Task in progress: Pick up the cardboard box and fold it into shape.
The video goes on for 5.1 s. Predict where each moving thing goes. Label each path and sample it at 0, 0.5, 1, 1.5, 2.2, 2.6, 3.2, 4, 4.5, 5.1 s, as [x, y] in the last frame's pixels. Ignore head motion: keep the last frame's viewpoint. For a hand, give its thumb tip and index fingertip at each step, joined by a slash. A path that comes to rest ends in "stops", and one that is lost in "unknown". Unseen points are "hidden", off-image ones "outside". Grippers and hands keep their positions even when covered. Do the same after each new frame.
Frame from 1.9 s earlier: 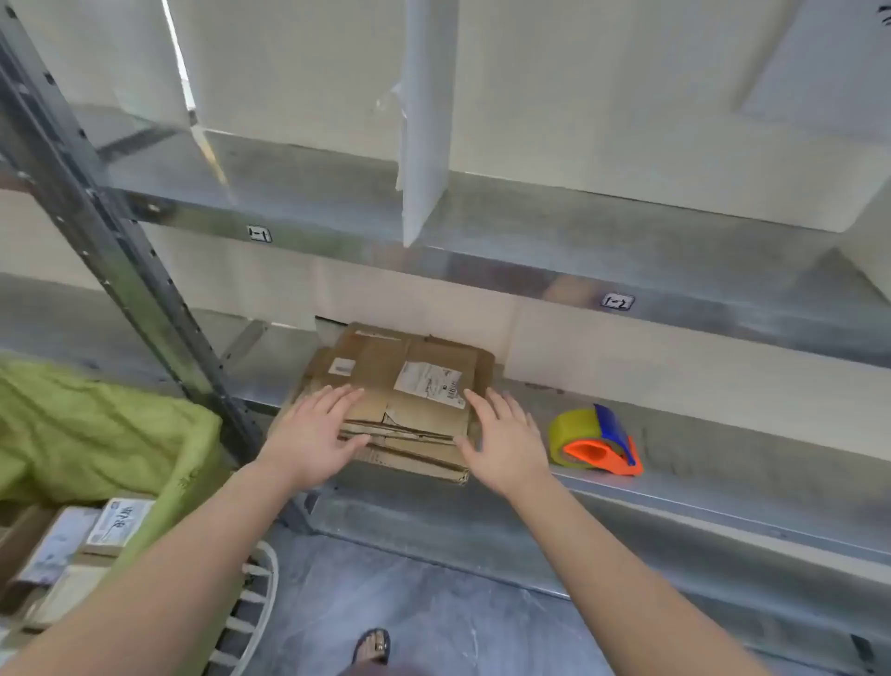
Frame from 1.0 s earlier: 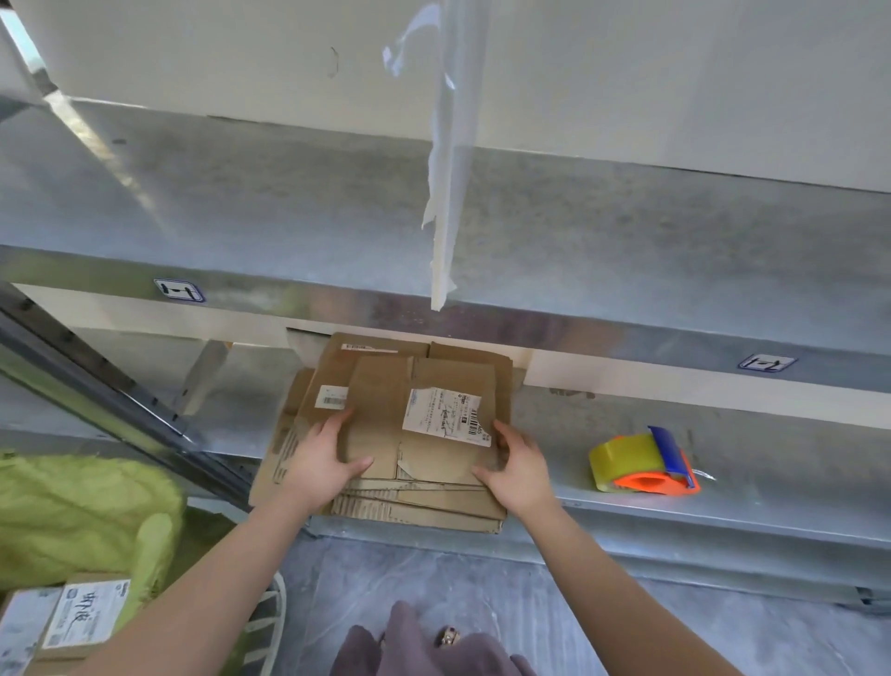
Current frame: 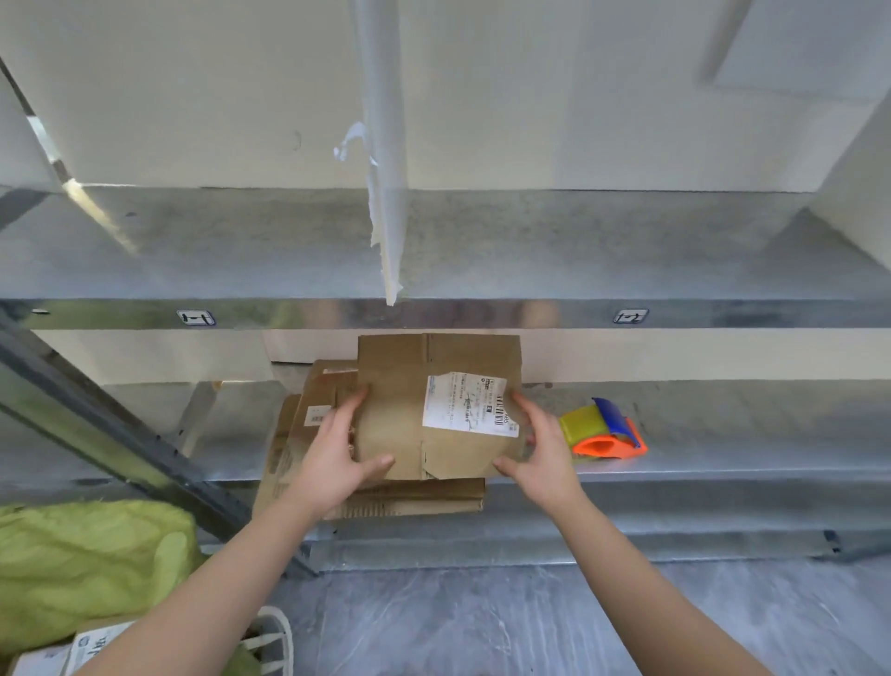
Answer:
small cardboard box with white label: [439, 407] [597, 430] [761, 441] [782, 411] [794, 403] [797, 403] [807, 409] [805, 414] [809, 434] [809, 423]
left hand: [395, 454]/[364, 385] [548, 464]/[524, 396] [723, 482]/[684, 413] [800, 447]/[721, 388] [774, 432]/[735, 381] [779, 425]/[754, 386] [784, 435]/[786, 404] [796, 431]/[768, 408] [795, 455]/[784, 436] [793, 430]/[754, 404]
right hand: [493, 464]/[512, 392] [646, 487]/[668, 416] [813, 486]/[834, 417] [808, 455]/[815, 398] [815, 426]/[839, 392] [835, 423]/[839, 393] [841, 430]/[832, 406] [829, 426]/[820, 419] [833, 454]/[828, 448] [837, 432]/[846, 412]

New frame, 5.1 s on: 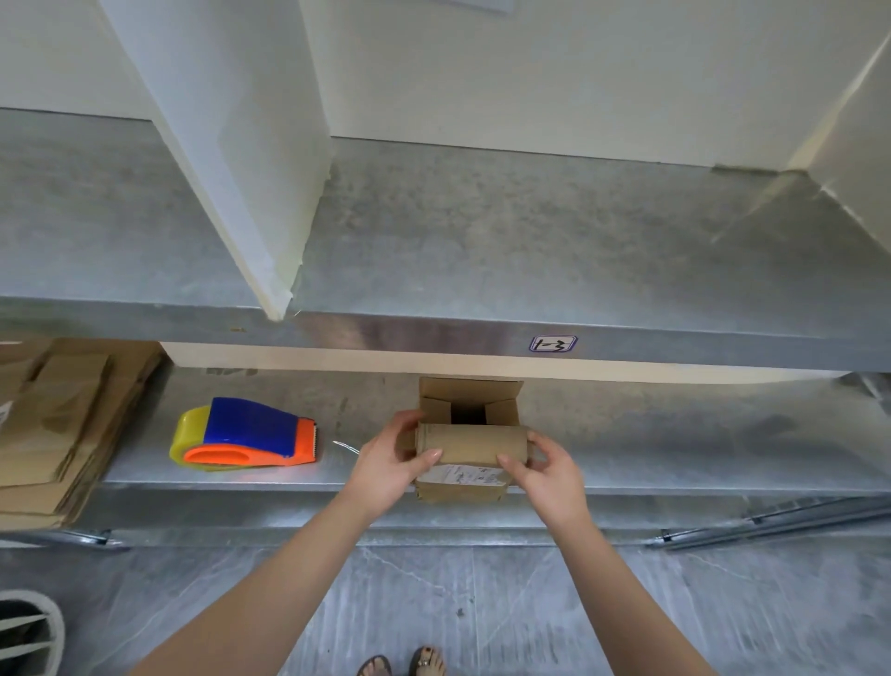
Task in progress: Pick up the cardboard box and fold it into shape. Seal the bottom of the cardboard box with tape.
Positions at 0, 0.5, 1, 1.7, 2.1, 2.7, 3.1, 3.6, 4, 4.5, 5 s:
orange and blue tape dispenser: [244, 435] [244, 435] [244, 435] [244, 435] [244, 435] [246, 435] [246, 436] [253, 439] [250, 447] [239, 453] [244, 452]
left hand: [442, 449]/[424, 413] [443, 447]/[430, 390] [450, 449]/[444, 415] [439, 424]/[444, 383] [389, 448]/[391, 407] [232, 460]/[239, 421] [240, 456]/[255, 402] [254, 459]/[264, 412] [245, 473]/[268, 428] [228, 479]/[253, 425] [233, 478]/[253, 427]
right hand: [499, 454]/[509, 431] [497, 447]/[507, 393] [499, 445]/[500, 408] [510, 429]/[501, 393] [463, 453]/[462, 410] [350, 471]/[368, 435] [372, 455]/[390, 428] [373, 462]/[396, 438] [373, 467]/[394, 437] [371, 469]/[394, 435] [342, 443]/[341, 414]

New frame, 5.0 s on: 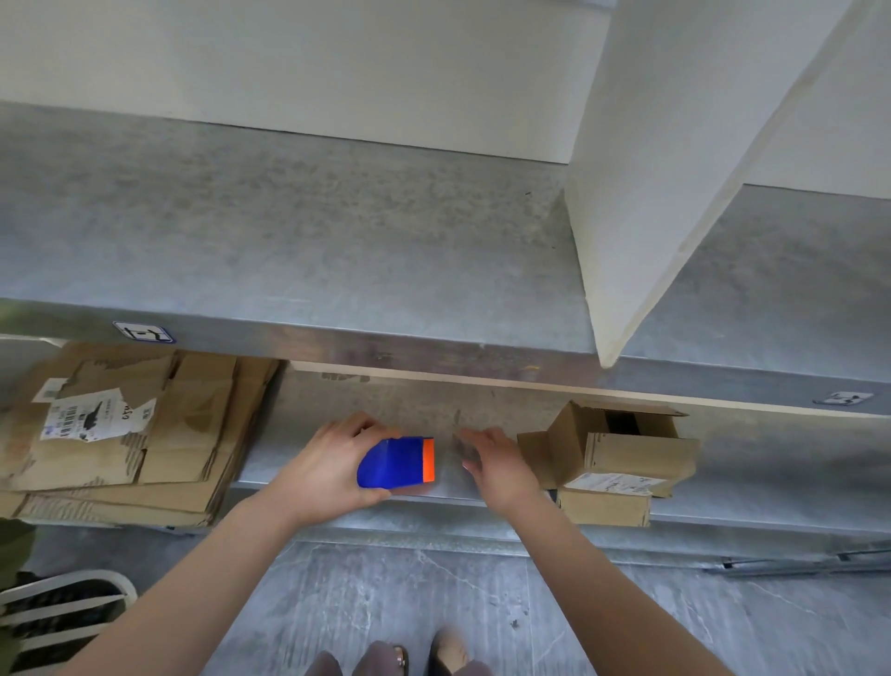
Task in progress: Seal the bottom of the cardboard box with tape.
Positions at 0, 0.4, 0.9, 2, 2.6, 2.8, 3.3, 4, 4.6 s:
orange and blue tape dispenser: [383, 463] [374, 457] [375, 463] [369, 458] [375, 458] [374, 460] [378, 468] [389, 468] [357, 476]
left hand: [390, 492]/[402, 441] [379, 484]/[391, 431] [378, 493]/[393, 438] [375, 487]/[384, 434] [377, 485]/[391, 431] [378, 488]/[392, 435] [379, 498]/[396, 441] [387, 503]/[403, 435] [357, 515]/[377, 443]
right hand: [465, 457]/[460, 427] [446, 452]/[438, 437] [447, 452]/[452, 448] [470, 461]/[478, 460] [459, 478]/[462, 468] [459, 466]/[458, 453] [441, 451]/[435, 440] [462, 461]/[456, 464] [450, 491]/[449, 497]

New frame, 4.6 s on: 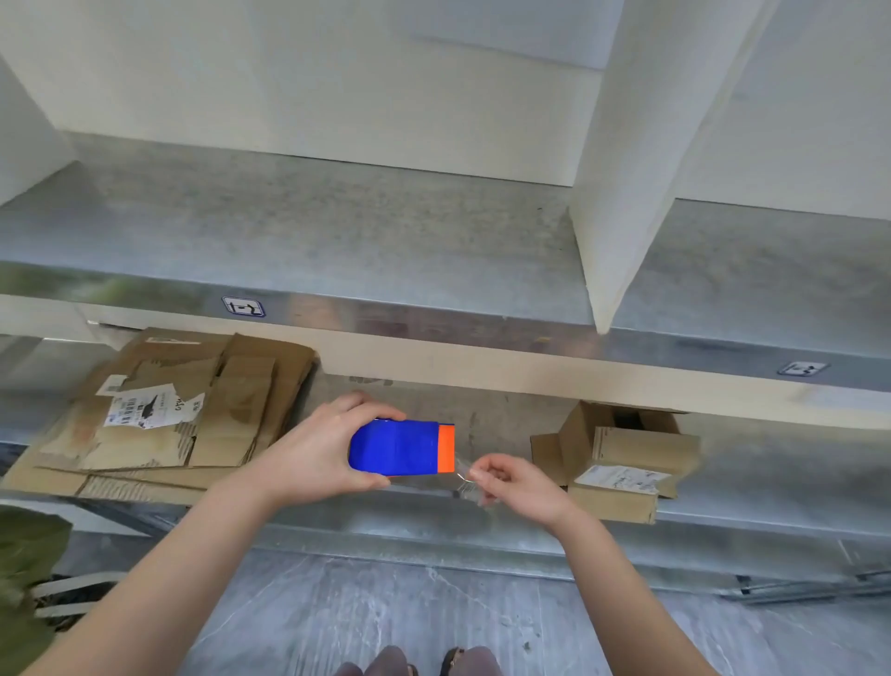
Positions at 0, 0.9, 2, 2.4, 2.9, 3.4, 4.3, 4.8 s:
orange and blue tape dispenser: [390, 449] [570, 428] [608, 418] [594, 416] [593, 415] [592, 419] [597, 417] [574, 427]
left hand: [390, 483]/[408, 421] [575, 464]/[577, 392] [626, 444]/[602, 381] [605, 434]/[595, 383] [612, 438]/[590, 398] [601, 442]/[593, 384] [609, 441]/[598, 380] [580, 450]/[569, 392]
right hand: [469, 475]/[468, 482] [675, 456]/[688, 463] [680, 425]/[677, 435] [673, 421]/[674, 428] [670, 432]/[668, 433] [669, 435]/[689, 446] [677, 436]/[666, 426] [644, 447]/[653, 410]

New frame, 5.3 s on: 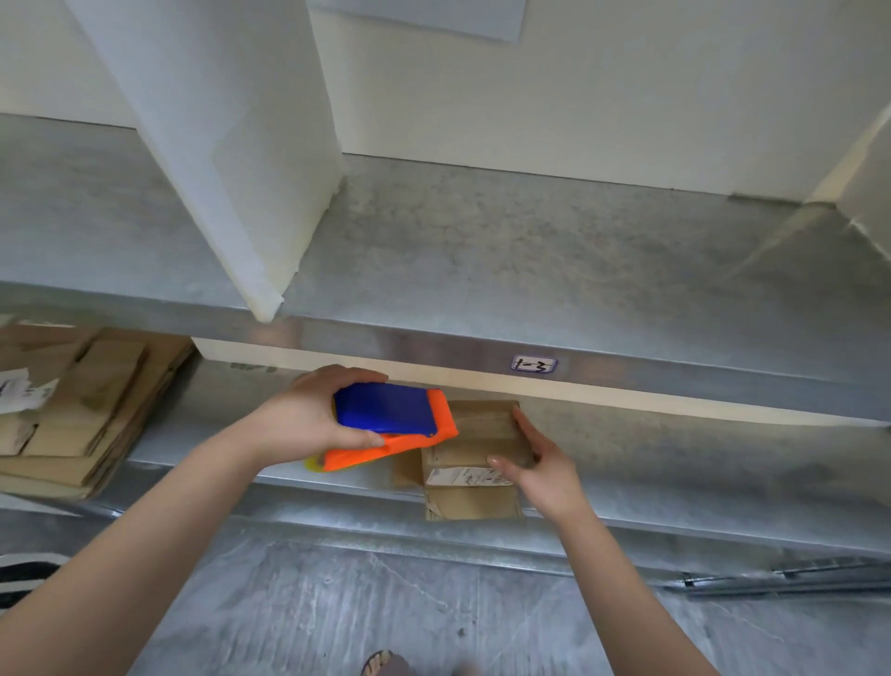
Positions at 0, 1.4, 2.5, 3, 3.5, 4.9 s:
small cardboard box with white label: [473, 459] [447, 457] [450, 452] [449, 450] [445, 451] [454, 450]
orange and blue tape dispenser: [383, 420] [355, 431] [356, 430] [352, 426] [360, 413] [348, 427]
left hand: [383, 438]/[388, 379] [357, 455]/[371, 398] [365, 450]/[352, 392] [358, 450]/[347, 401] [367, 439]/[361, 400] [347, 457]/[356, 398]
right hand: [487, 457]/[512, 408] [457, 452]/[487, 402] [455, 445]/[494, 393] [448, 445]/[493, 394] [449, 443]/[489, 392] [480, 417]/[507, 379]

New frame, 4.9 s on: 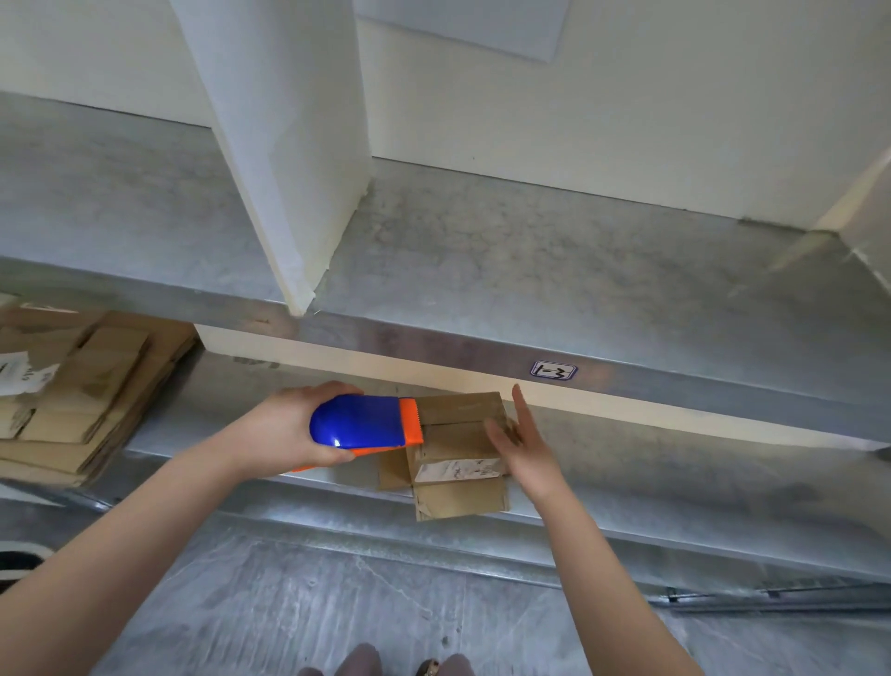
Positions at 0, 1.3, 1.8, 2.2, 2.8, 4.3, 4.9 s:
orange and blue tape dispenser: [356, 425] [354, 433] [337, 433] [328, 442] [340, 435] [293, 424] [290, 423]
left hand: [354, 454]/[366, 397] [352, 463]/[364, 396] [331, 457]/[351, 397] [331, 461]/[342, 398] [344, 450]/[358, 398] [292, 453]/[301, 396] [423, 444]/[416, 408]
right hand: [484, 422]/[512, 386] [453, 448]/[481, 395] [452, 448]/[479, 396] [450, 450]/[480, 399] [451, 448]/[481, 400] [452, 446]/[482, 396] [452, 450]/[488, 404]

